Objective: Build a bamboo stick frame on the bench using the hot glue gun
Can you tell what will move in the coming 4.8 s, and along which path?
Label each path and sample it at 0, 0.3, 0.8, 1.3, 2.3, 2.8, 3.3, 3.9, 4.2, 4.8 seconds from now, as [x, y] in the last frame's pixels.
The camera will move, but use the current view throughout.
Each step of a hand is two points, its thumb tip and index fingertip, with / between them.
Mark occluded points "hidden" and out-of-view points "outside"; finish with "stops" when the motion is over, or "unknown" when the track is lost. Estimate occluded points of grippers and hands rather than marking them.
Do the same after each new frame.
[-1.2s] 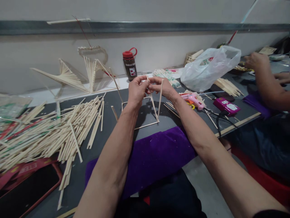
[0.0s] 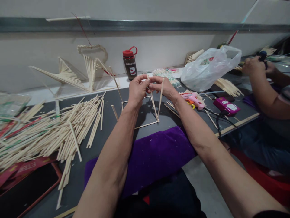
left hand: [151, 80]/[150, 79] [152, 79]/[149, 79] [151, 80]/[149, 79] [151, 80]/[149, 79] [151, 80]/[149, 77] [151, 81]/[149, 78] [145, 79]/[143, 74] [145, 77]/[143, 73] stops

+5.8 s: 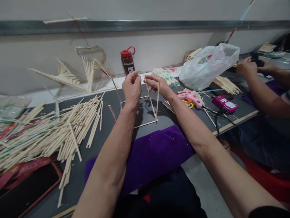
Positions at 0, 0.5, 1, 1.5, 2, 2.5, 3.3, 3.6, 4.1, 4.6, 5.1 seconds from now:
bamboo stick frame: [141, 105] [149, 105] [138, 106] [138, 106] [138, 107] [137, 106] [137, 107] stops
left hand: [141, 76]/[138, 73] [162, 48]/[177, 19] [91, 89]/[100, 98] [103, 102]/[107, 102] [113, 111]/[110, 102] [118, 108]/[117, 103] [117, 108]/[118, 106] [117, 108]/[117, 102] [118, 106]/[117, 100] [118, 104]/[118, 100] [121, 104]/[121, 99]
right hand: [144, 80]/[142, 79] [155, 64]/[154, 71] [173, 45]/[167, 54] [221, 40]/[198, 46] [168, 76]/[160, 78] [158, 82]/[154, 81] [152, 85]/[149, 83] [139, 91]/[138, 90] [123, 103]/[124, 102] [118, 109]/[121, 107] [119, 106]/[122, 104]

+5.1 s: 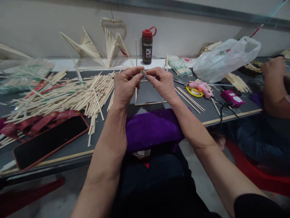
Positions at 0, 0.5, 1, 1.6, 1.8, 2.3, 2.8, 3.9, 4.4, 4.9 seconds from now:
pink hot glue gun: [203, 88] [203, 88] [203, 88] [203, 88] [203, 88] [203, 88] [202, 85] [188, 82] [170, 81] [167, 80]
left hand: [144, 74]/[144, 70] [144, 74]/[144, 70] [144, 75]/[144, 69] [145, 75]/[145, 71] [145, 75]/[144, 69] [146, 73]/[145, 68] [142, 78]/[145, 68] [141, 77]/[145, 69] [142, 81]/[142, 69] [142, 81]/[142, 70]
right hand: [144, 74]/[143, 76] [144, 74]/[144, 76] [143, 75]/[143, 76] [143, 75]/[143, 76] [144, 75]/[143, 76] [145, 75]/[143, 76] [204, 90]/[205, 92] [187, 86]/[181, 83] [171, 76]/[167, 85] [169, 73]/[164, 83]

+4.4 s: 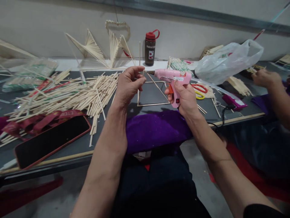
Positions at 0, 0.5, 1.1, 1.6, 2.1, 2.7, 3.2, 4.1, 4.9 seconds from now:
pink hot glue gun: [175, 82] [173, 82] [172, 81] [172, 80] [172, 81] [170, 81] [219, 67] [191, 91] [197, 94]
right hand: [175, 77]/[171, 86] [173, 75]/[168, 84] [172, 75]/[167, 86] [172, 74]/[166, 84] [172, 75]/[167, 86] [171, 77]/[166, 86] [216, 64]/[210, 71] [189, 86]/[190, 87] [150, 79]/[148, 80]

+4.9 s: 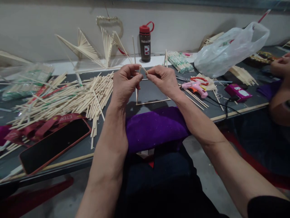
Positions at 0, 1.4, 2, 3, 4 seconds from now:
left hand: [145, 75]/[141, 69] [147, 75]/[144, 73] [144, 76]/[144, 75] stops

